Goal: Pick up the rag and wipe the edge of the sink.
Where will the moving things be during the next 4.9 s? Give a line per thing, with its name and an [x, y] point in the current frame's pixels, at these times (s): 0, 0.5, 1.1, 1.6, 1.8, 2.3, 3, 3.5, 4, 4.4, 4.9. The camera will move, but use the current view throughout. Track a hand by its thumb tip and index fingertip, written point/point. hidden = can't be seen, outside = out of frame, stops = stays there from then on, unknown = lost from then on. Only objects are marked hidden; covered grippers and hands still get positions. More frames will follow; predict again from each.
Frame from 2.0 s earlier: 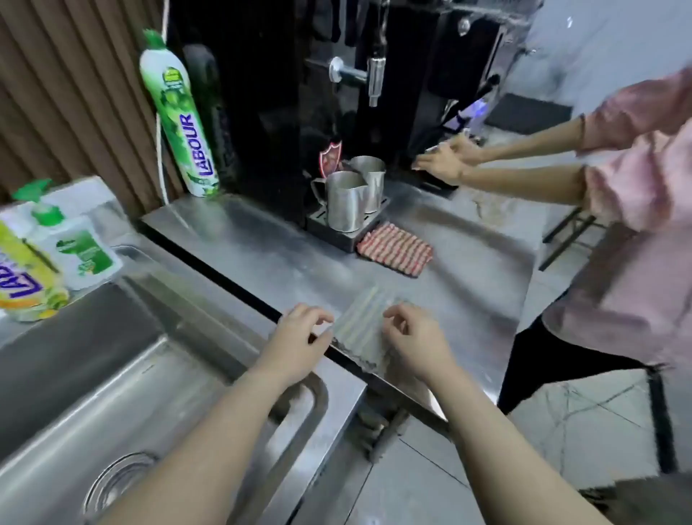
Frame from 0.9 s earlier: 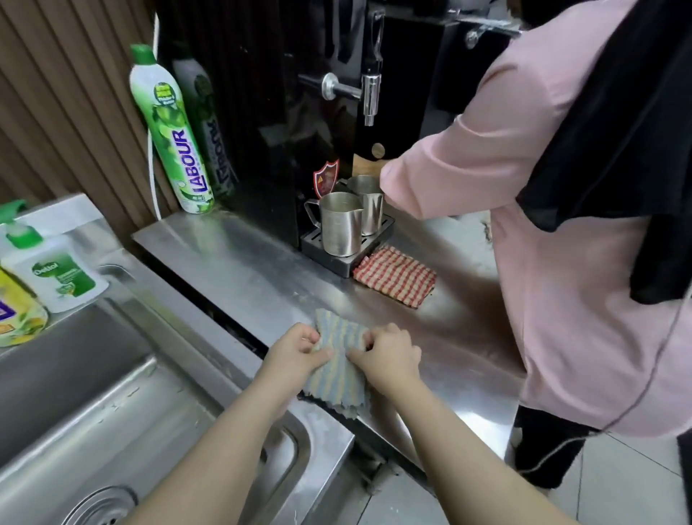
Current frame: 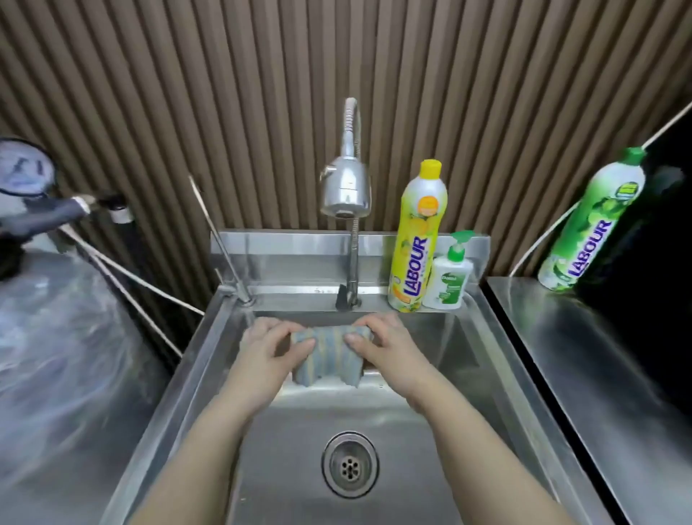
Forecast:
blue and yellow striped rag: [329, 354] [264, 340] [317, 301] [308, 288] [308, 295] [294, 298] [267, 294] [295, 297] [294, 290] [294, 283] [293, 275]
left hand: [316, 342]/[311, 342] [250, 319]/[255, 322] [310, 285]/[308, 281] [272, 291]/[278, 287] [264, 312]/[269, 308] [258, 313]/[261, 297] [217, 327]/[228, 314] [214, 327]/[228, 313] [250, 319]/[252, 300] [250, 320]/[250, 302] [224, 321]/[226, 306]
right hand: [344, 335]/[346, 337] [277, 332]/[286, 334] [315, 306]/[323, 311] [295, 305]/[297, 293] [289, 299]/[301, 298] [284, 300]/[289, 287] [257, 303]/[256, 285] [280, 304]/[291, 285] [284, 294]/[298, 279] [262, 305]/[268, 288] [294, 282]/[290, 259]

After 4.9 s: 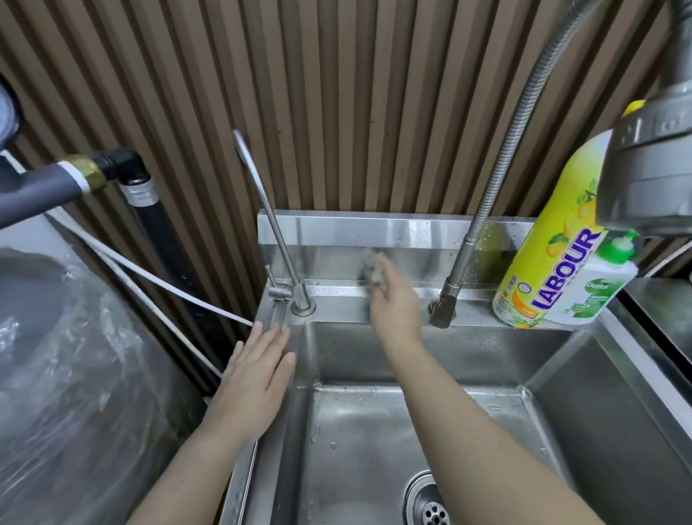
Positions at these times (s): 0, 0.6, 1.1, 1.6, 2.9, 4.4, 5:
blue and yellow striped rag: [375, 276] [364, 236] [300, 242] [317, 237] [398, 244] [438, 264] [431, 265]
left hand: [293, 348]/[288, 319] [301, 346]/[300, 348] [294, 352]/[298, 309] [293, 347]/[300, 308] [299, 349]/[302, 313] [303, 346]/[312, 334] [298, 344]/[308, 313]
right hand: [377, 285]/[371, 253] [352, 262]/[345, 227] [313, 271]/[281, 237] [316, 261]/[293, 236] [370, 255]/[382, 223] [430, 231]/[461, 262] [417, 238]/[455, 258]

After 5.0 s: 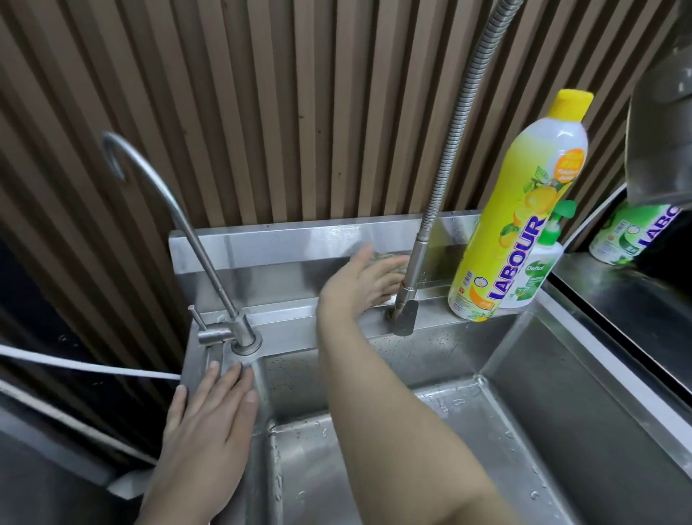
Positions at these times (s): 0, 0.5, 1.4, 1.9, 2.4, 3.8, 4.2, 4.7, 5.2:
blue and yellow striped rag: [381, 271] [301, 274] [289, 335] [235, 394] [246, 384] [215, 409] [215, 408] [209, 471] outside
left hand: [244, 396]/[250, 351] [246, 395]/[249, 350] [210, 518]/[196, 425] outside outside outside outside outside outside
right hand: [362, 245]/[402, 261] [282, 309]/[275, 274] [295, 355]/[261, 328] [196, 431]/[169, 402] [181, 419]/[184, 368] [200, 405]/[164, 389] [196, 402]/[165, 384] [193, 471]/[158, 443] outside

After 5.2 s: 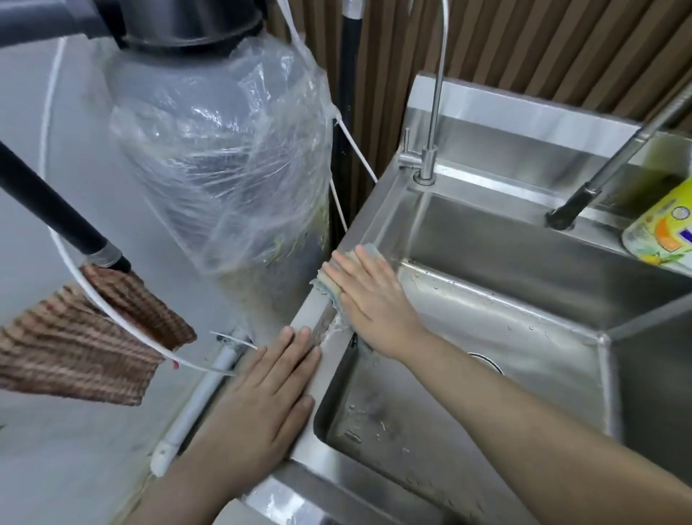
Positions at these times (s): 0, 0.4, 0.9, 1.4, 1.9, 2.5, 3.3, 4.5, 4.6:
blue and yellow striped rag: [346, 281] [340, 305] [325, 333] [335, 311] [284, 413] [298, 458] [290, 508] [317, 491] [292, 471]
left hand: [312, 392]/[320, 347] [311, 390]/[317, 348] [265, 471]/[278, 406] [262, 471]/[279, 408] [220, 517]/[238, 440] outside/[234, 448] outside/[228, 443] [207, 486]/[247, 421] [209, 487]/[248, 422]
right hand: [344, 291]/[326, 261] [330, 316]/[317, 284] [317, 332]/[308, 297] [328, 313]/[322, 275] [260, 439]/[259, 376] [279, 489]/[270, 424] [271, 490]/[291, 440] [283, 497]/[309, 456] [250, 471]/[283, 429]

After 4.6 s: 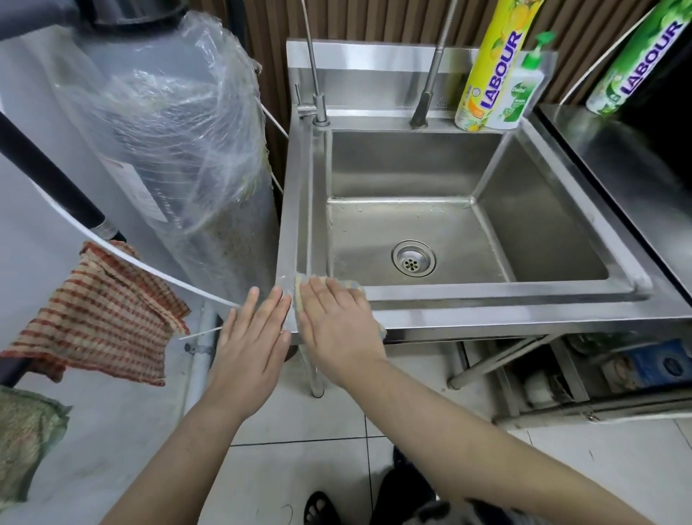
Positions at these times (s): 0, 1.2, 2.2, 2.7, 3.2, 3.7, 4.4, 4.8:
blue and yellow striped rag: [330, 306] [459, 312] [625, 303] [639, 296] [592, 235] [587, 204] [580, 187] [557, 168]
left hand: [284, 330]/[286, 295] [331, 314]/[327, 298] [466, 325]/[455, 305] [588, 314]/[570, 293] [647, 309]/[633, 290] [638, 320]/[648, 295] [624, 283]/[645, 275] [623, 280]/[643, 273]
right hand: [305, 311]/[310, 294] [452, 303]/[446, 299] [629, 291]/[616, 285] [636, 291]/[618, 279] [591, 223]/[583, 202] [587, 192]/[578, 172] [572, 194]/[562, 174] [549, 172]/[542, 154]

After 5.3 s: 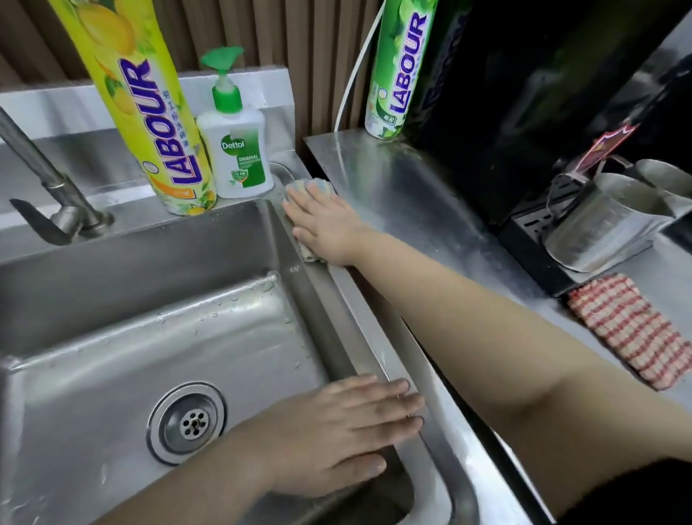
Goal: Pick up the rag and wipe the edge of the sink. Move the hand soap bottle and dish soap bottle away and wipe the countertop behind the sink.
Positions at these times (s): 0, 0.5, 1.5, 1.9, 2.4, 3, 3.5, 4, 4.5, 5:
blue and yellow striped rag: [311, 217] [308, 214] [302, 197] [304, 194] [292, 187] [283, 188] [268, 192] [311, 212] stops
white Dettol hand soap pump bottle: [236, 149] [236, 149] [236, 149] [246, 150] [257, 64] [234, 68] [234, 76] [250, 136] [245, 131] [245, 131]
left hand: [385, 451]/[416, 412] [353, 395]/[385, 362] [245, 125]/[215, 67] [254, 136]/[228, 113] [243, 42]/[230, 7] [226, 49]/[211, 6] [224, 60]/[212, 14] [248, 120]/[234, 96] [233, 115]/[184, 61] [123, 104]/[106, 76]
right hand: [297, 226]/[288, 196] [295, 223]/[284, 194] [286, 203]/[278, 168] [286, 202]/[289, 163] [257, 191]/[258, 160] [253, 192]/[250, 162] [236, 197]/[235, 164] [285, 238]/[277, 199] [276, 258]/[277, 200] [290, 220]/[283, 198]

